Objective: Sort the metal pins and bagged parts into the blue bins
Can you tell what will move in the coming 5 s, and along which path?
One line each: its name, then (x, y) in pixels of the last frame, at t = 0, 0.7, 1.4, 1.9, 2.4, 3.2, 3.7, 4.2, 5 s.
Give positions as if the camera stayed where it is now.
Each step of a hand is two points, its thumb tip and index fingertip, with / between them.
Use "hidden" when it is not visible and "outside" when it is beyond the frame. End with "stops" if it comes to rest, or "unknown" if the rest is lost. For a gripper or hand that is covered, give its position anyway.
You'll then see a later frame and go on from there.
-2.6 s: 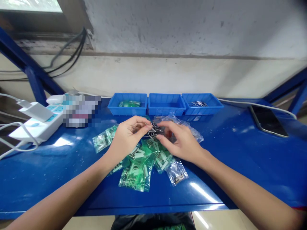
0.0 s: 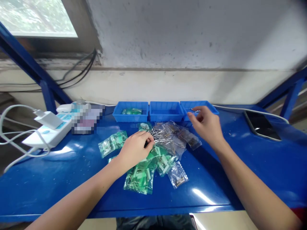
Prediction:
thin metal pin: hidden (157, 135) (157, 138) (157, 136) (195, 109) hidden hidden hidden hidden
left hand: (151, 142)/(152, 143) (152, 136)/(153, 139) (153, 135)/(151, 143) (152, 135)/(151, 142) (150, 140)/(149, 140) (146, 136)/(148, 138) (152, 139)/(154, 139) (153, 137)/(152, 144) (153, 139)/(155, 137)
right hand: (189, 114)/(192, 111) (162, 138)/(161, 135) (163, 140)/(161, 139) (160, 141)/(159, 136) (193, 109)/(200, 102) (165, 133)/(163, 126) (163, 139)/(161, 138) (162, 140)/(160, 139) (164, 139)/(162, 140)

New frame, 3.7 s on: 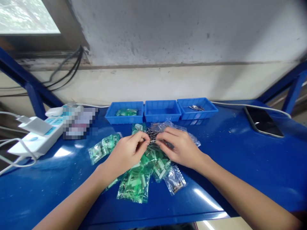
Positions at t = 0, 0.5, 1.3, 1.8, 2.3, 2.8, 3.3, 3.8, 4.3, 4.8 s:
left hand: (147, 143)/(149, 143) (148, 141)/(147, 148) (148, 143)/(149, 141) (146, 137)/(145, 139) (142, 131)/(144, 131) (150, 142)/(152, 139) (148, 141)/(150, 142) (146, 140)/(148, 146) stops
right hand: (158, 142)/(156, 142) (158, 144)/(155, 143) (159, 144)/(158, 145) (178, 123)/(177, 126) (170, 126)/(169, 117) (157, 143)/(155, 142) (158, 144)/(156, 144) (159, 143)/(155, 142) (158, 144)/(156, 140) (156, 147)/(155, 138)

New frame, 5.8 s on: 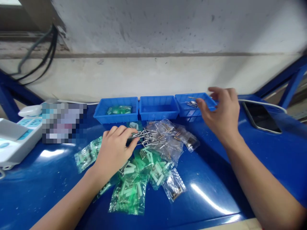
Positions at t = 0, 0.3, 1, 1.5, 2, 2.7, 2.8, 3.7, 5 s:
thin metal pin: hidden hidden (149, 145) (149, 145) (150, 147) (168, 130) (190, 106) hidden hidden
left hand: (137, 139)/(137, 135) (135, 138)/(136, 140) (145, 147)/(147, 143) (143, 146)/(145, 147) (143, 147)/(146, 149) (137, 140)/(139, 141) (134, 137)/(136, 138) (139, 144)/(139, 139) (145, 147)/(146, 148)
right hand: (199, 102)/(205, 93) (171, 123)/(172, 112) (157, 144)/(155, 145) (157, 147)/(154, 147) (157, 148)/(154, 148) (173, 132)/(170, 136) (194, 108)/(193, 111) (155, 145)/(151, 137) (154, 149)/(154, 149)

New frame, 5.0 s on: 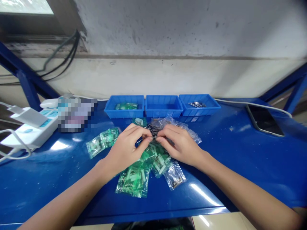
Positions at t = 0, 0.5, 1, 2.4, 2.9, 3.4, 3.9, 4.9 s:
green bag of white parts: hidden hidden hidden (158, 147) (162, 136) (157, 134) (154, 128) (153, 139)
left hand: (149, 137)/(150, 139) (148, 137)/(149, 139) (149, 137)/(151, 134) (152, 142)/(155, 143) (160, 149)/(161, 148) (142, 126)/(153, 134) (145, 133)/(147, 130) (146, 130)/(150, 135)
right hand: (158, 140)/(157, 140) (161, 139)/(159, 141) (161, 138)/(159, 138) (175, 119)/(173, 121) (167, 134)/(168, 119) (165, 143)/(154, 141) (159, 140)/(157, 136) (168, 144)/(155, 138)

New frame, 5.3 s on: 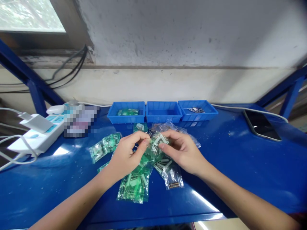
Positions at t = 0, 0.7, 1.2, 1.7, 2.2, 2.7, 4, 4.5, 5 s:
green bag of white parts: (156, 145) (160, 135) (156, 131) (162, 141) (157, 139) (154, 131) (132, 112) stops
left hand: (149, 140)/(151, 145) (152, 140)/(155, 145) (149, 145)/(153, 146) (155, 154)/(157, 157) (151, 137)/(154, 142) (150, 139)/(152, 140) (167, 175)/(176, 178) unknown
right hand: (159, 145)/(156, 141) (169, 142)/(160, 141) (163, 138)/(158, 140) (168, 144)/(164, 147) (168, 141)/(162, 139) (165, 142)/(157, 141) (159, 131)/(155, 127) (165, 152)/(160, 139) (165, 143)/(161, 146)

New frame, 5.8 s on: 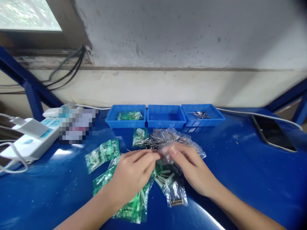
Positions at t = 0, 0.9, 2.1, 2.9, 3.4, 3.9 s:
clear plastic parts bag: (167, 151) (160, 143) (166, 155) (181, 132) (201, 120) hidden
left hand: (153, 158)/(161, 160) (152, 146)/(153, 145) (155, 151)/(161, 149) (149, 146)/(151, 144) (156, 157)/(160, 156) (144, 147)/(148, 145)
right hand: (168, 148)/(166, 163) (172, 152)/(166, 140) (169, 159)/(162, 154) (190, 134)/(189, 133) (206, 120)/(206, 121) (235, 118)/(242, 114)

